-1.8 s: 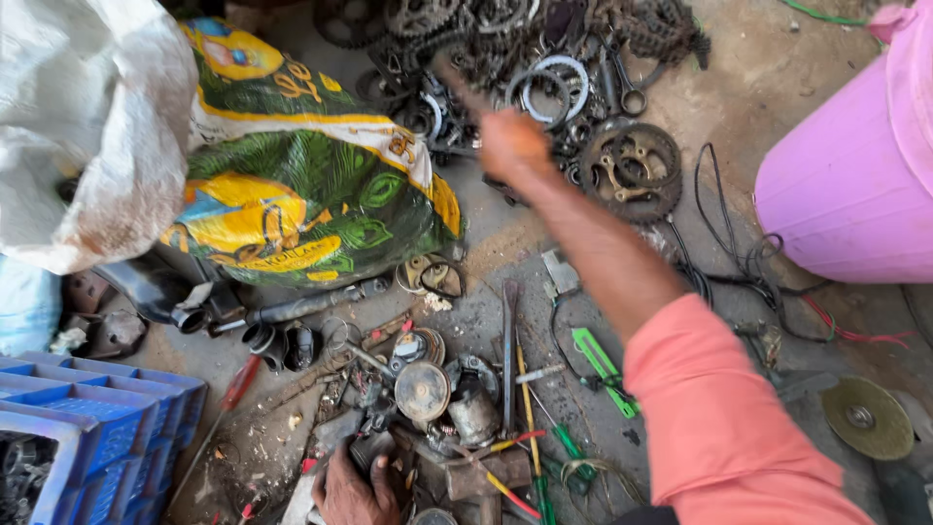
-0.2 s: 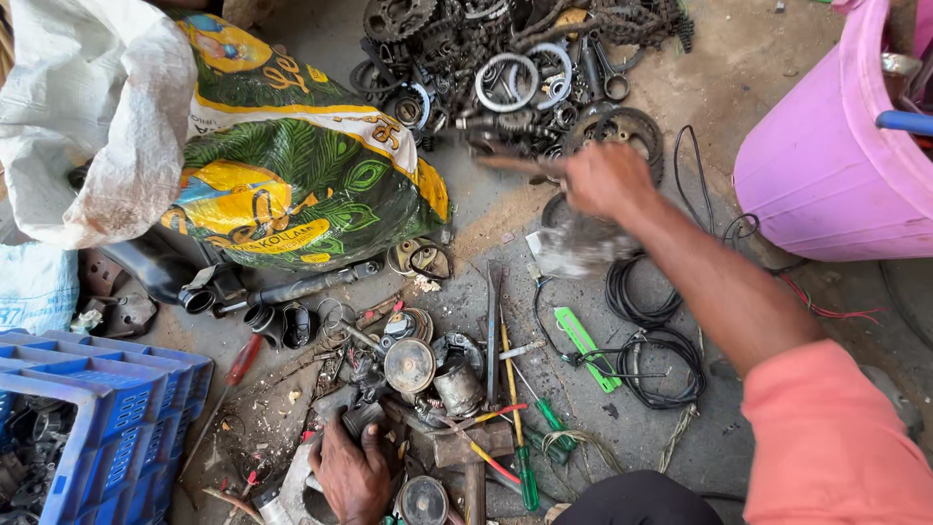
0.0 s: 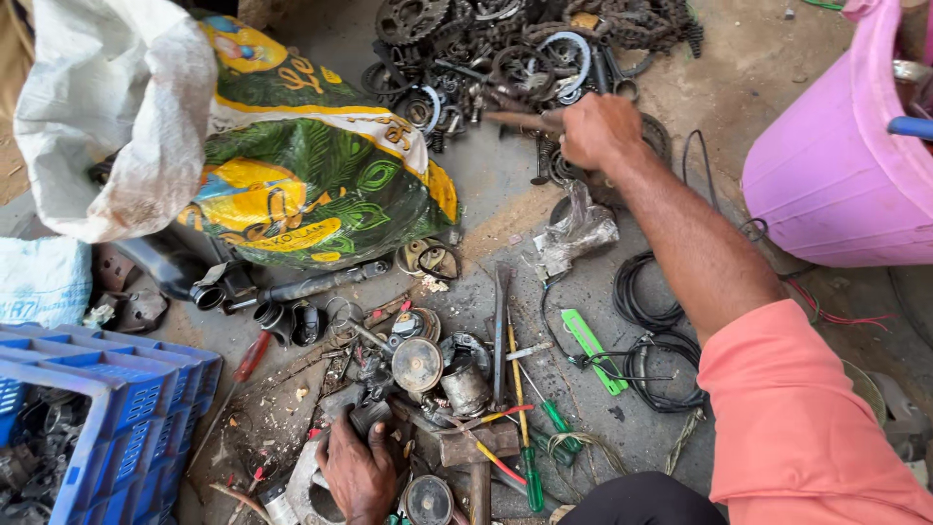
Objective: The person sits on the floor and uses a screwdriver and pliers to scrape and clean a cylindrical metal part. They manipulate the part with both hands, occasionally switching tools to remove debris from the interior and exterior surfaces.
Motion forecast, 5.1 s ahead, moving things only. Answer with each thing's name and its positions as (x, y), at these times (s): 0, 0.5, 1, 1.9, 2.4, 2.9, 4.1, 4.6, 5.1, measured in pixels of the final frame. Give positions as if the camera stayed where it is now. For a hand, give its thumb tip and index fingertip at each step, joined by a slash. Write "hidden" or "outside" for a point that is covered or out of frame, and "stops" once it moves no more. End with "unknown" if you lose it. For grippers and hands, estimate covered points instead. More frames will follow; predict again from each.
rusty flat chisel: (551, 124) (641, 168) (646, 336) (622, 258) (638, 170) (638, 170) (626, 215) (647, 202) (623, 172)
crumpled clear plastic bag: (577, 233) (577, 233) (605, 311) (583, 346) stops
dark toothed clutch ring: (576, 219) (576, 219) (589, 268) (568, 323) stops
right hand: (575, 138)/(559, 124) (652, 201)/(641, 168) (678, 384)/(655, 335) (582, 174)/(588, 159) (522, 99)/(525, 87) (535, 130)/(520, 123) (590, 249)/(641, 240) (643, 219)/(648, 222) (625, 184)/(623, 162)

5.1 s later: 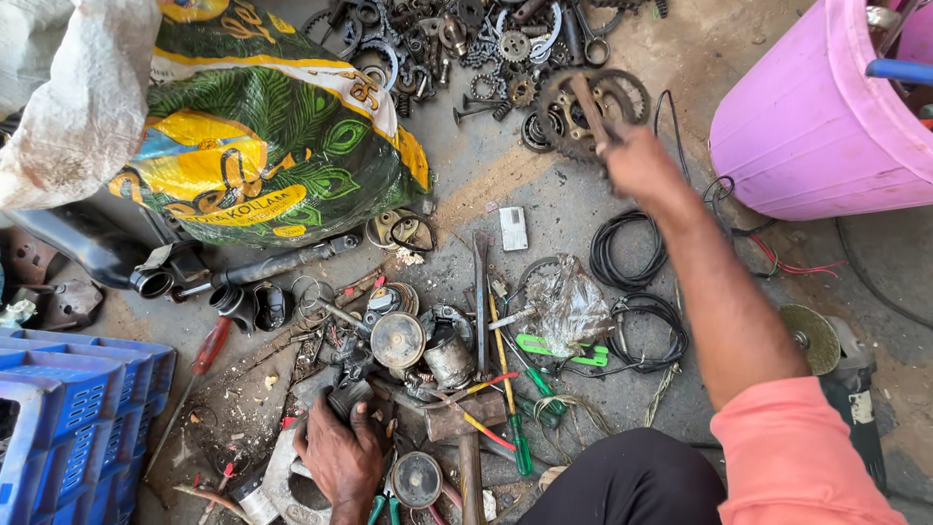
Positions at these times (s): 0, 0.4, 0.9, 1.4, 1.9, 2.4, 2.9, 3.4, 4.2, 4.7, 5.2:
rusty flat chisel: (599, 134) (535, 127) (517, 191) (560, 172) (558, 74) (568, 141) (565, 157) (565, 157) (570, 212) (505, 136) (653, 87)
large sprocket: (585, 115) (534, 98) (502, 103) (500, 81) (443, 24) stops
round ball bearing: (538, 131) (538, 131) (538, 131) (538, 131) (538, 131) (538, 131) (538, 131) (538, 131) (538, 131) (484, 74) (477, 95)
right hand: (603, 146)/(599, 124) (546, 143)/(540, 118) (535, 220)/(527, 189) (571, 189)/(564, 168) (558, 86)/(571, 60) (557, 168)/(570, 154) (466, 111)/(492, 83) (564, 43)/(592, 29) (580, 235)/(576, 207) (508, 163)/(511, 140) (645, 109)/(650, 86)

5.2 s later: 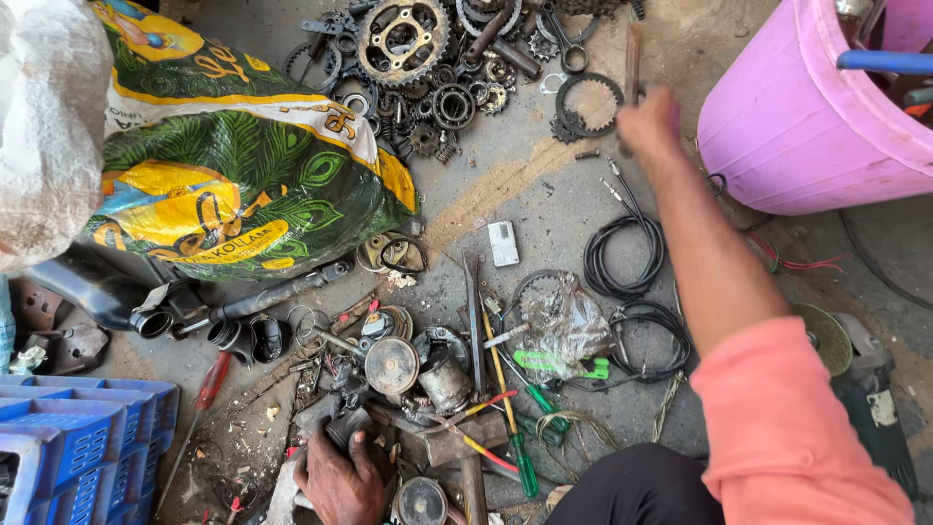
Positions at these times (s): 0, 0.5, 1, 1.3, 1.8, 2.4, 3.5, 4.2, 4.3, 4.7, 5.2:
rusty flat chisel: (631, 90) (500, 84) (536, 96) (675, 18) (578, 53) (529, 75) (601, 120) (568, 178) stops
cylindrical metal piston: (348, 427) (348, 430) (346, 430) (348, 432) (348, 435) (347, 425) (347, 431) (347, 430) (346, 440) (346, 460) (351, 419)
rusty drive chain bundle: hidden hidden (578, 3) (578, 3) (523, 26) hidden (503, 47) stops
left hand: (359, 432)/(319, 417) (359, 432)/(318, 416) (357, 436)/(317, 421) (357, 435)/(314, 421) (361, 434)/(319, 421) (358, 431)/(315, 418) (358, 433)/(317, 421) (357, 434)/(317, 423) (354, 437)/(313, 429) (359, 456)/(316, 444) (361, 424)/(321, 410)
right hand: (626, 112)/(630, 88) (509, 130)/(511, 114) (545, 136)/(547, 105) (669, 61)/(688, 44) (582, 91)/(581, 60) (548, 126)/(542, 95) (634, 151)/(616, 115) (596, 153)/(596, 140) (584, 76)/(588, 62) (562, 38)/(563, 21) (526, 143)/(543, 117)

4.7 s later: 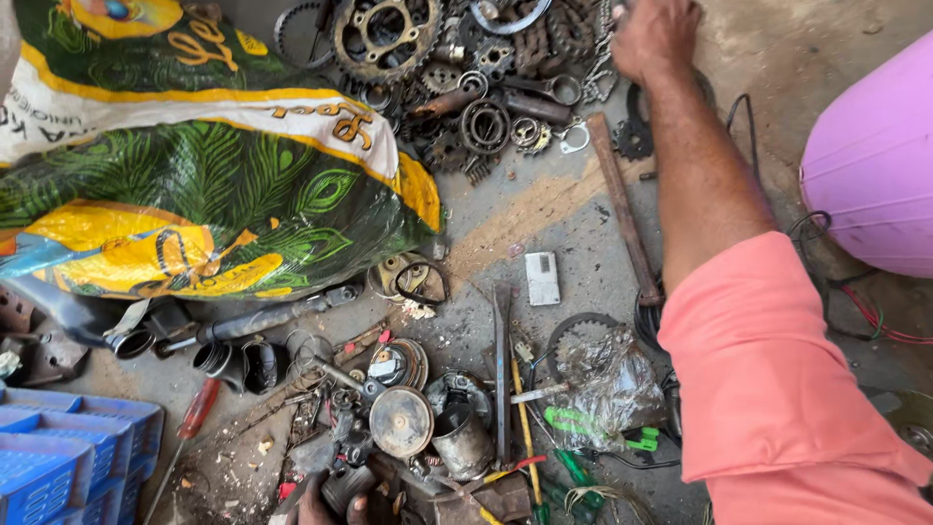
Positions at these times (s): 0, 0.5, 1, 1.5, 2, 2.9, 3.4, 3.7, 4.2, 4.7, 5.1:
rusty flat chisel: (622, 209) (622, 209) (622, 209) (622, 209) (622, 209) (611, 213) (604, 215) (598, 225) (600, 230) (471, 418) (481, 380)
cylindrical metal piston: (347, 489) (352, 457) (348, 459) (350, 462) (351, 461) (350, 459) (349, 462) (344, 463) (347, 464) (298, 484) outside
dark toothed clutch ring: (669, 102) (669, 102) (669, 102) (669, 102) (669, 102) (570, 61) (545, 84) stops
small motor armature: hidden (602, 168) (409, 401) (386, 399) (345, 429) stops
left hand: (361, 487)/(316, 468) (363, 464)/(321, 445) (356, 466)/(316, 450) (359, 468)/(316, 450) (362, 466)/(317, 449) (361, 464)/(321, 446) (358, 466)/(316, 450) (356, 470)/(316, 455) (358, 471)/(318, 456) (313, 490)/(284, 476) outside
right hand: (620, 28)/(623, 6) (575, 191)/(598, 156) (422, 426)/(394, 390) (410, 429)/(370, 427) (587, 151)/(635, 101) (548, 49)/(572, 12) (607, 231)/(612, 204) (696, 255)/(704, 229) (592, 259)/(623, 253) (478, 465)/(500, 458) (485, 434)/(523, 409)

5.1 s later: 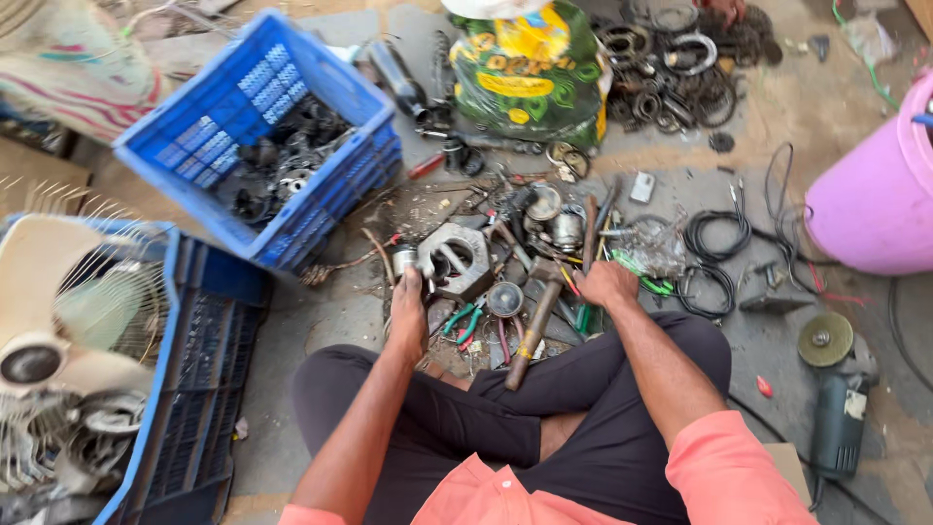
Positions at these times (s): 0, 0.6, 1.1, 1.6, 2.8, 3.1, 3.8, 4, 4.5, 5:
cylindrical metal piston: (414, 280) (439, 279) (450, 275) (456, 287) (373, 325) (384, 344) (353, 350) (359, 339) (386, 340) (413, 317)
small sledgehammer: (544, 303) (544, 303) (544, 303) (544, 303) (535, 317) (542, 297) (575, 300) (596, 309) (567, 336) (567, 336)
short dark metal sleeve: hidden hidden hidden hidden hidden hidden hidden hidden (777, 325) (632, 248)
left hand: (409, 272)/(423, 270) (443, 289)/(436, 262) (445, 288)/(449, 265) (464, 307)/(460, 277) (380, 341)/(373, 316) (389, 360)/(385, 338) (358, 368)/(353, 342) (361, 354)/(361, 329) (386, 348)/(387, 331) (419, 323)/(415, 306)
right hand: (572, 276)/(599, 282) (569, 279)/(587, 272) (468, 288)/(478, 276) (466, 295)/(478, 295) (480, 360)/(500, 351) (484, 326)/(514, 332) (652, 274)/(627, 289) (691, 305)/(663, 307) (796, 322)/(770, 316) (619, 248)/(605, 245)

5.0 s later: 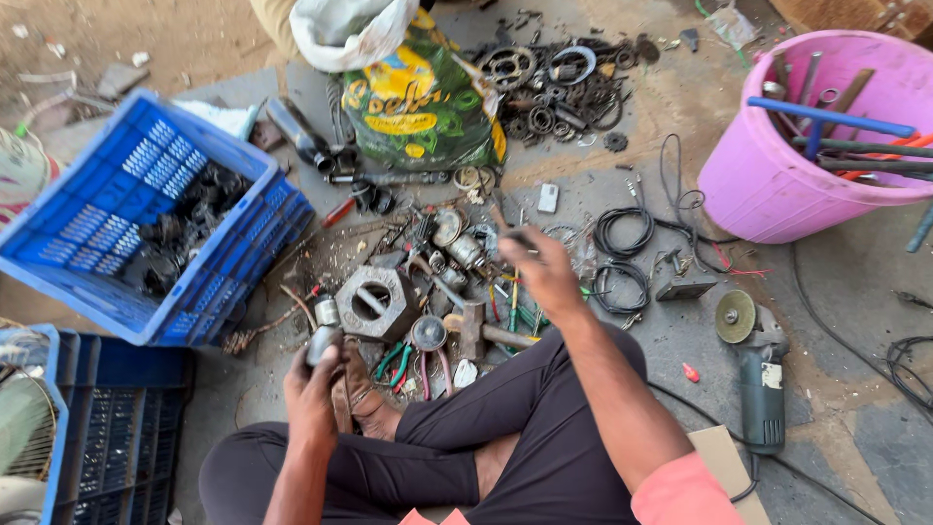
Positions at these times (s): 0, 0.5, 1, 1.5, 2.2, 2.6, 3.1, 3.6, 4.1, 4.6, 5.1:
cylindrical metal piston: (324, 347) (355, 303) (363, 299) (367, 298) (364, 304) (341, 309) (358, 305) (363, 305) (362, 309) (365, 298) (365, 298)
short dark metal sleeve: (519, 242) (468, 281) (465, 294) (462, 298) (465, 292) (462, 290) (463, 287) (471, 281) (535, 237) (542, 244) hidden
left hand: (330, 352)/(327, 336) (382, 315)/(352, 296) (390, 313)/(363, 292) (386, 312)/(361, 288) (388, 317)/(360, 294) (344, 327)/(374, 323) (376, 315)/(352, 297) (379, 321)/(356, 299) (385, 326)/(345, 296) (428, 354)/(406, 336) (465, 326)/(447, 316)
right hand: (504, 245)/(497, 244) (456, 292)/(461, 282) (455, 307)/(459, 297) (452, 310)/(457, 300) (458, 306)/(463, 295) (454, 303)/(459, 290) (454, 299)/(460, 288) (459, 292)/(466, 283) (523, 243)/(526, 239) (534, 254)/(545, 244) (536, 266)/(538, 253)

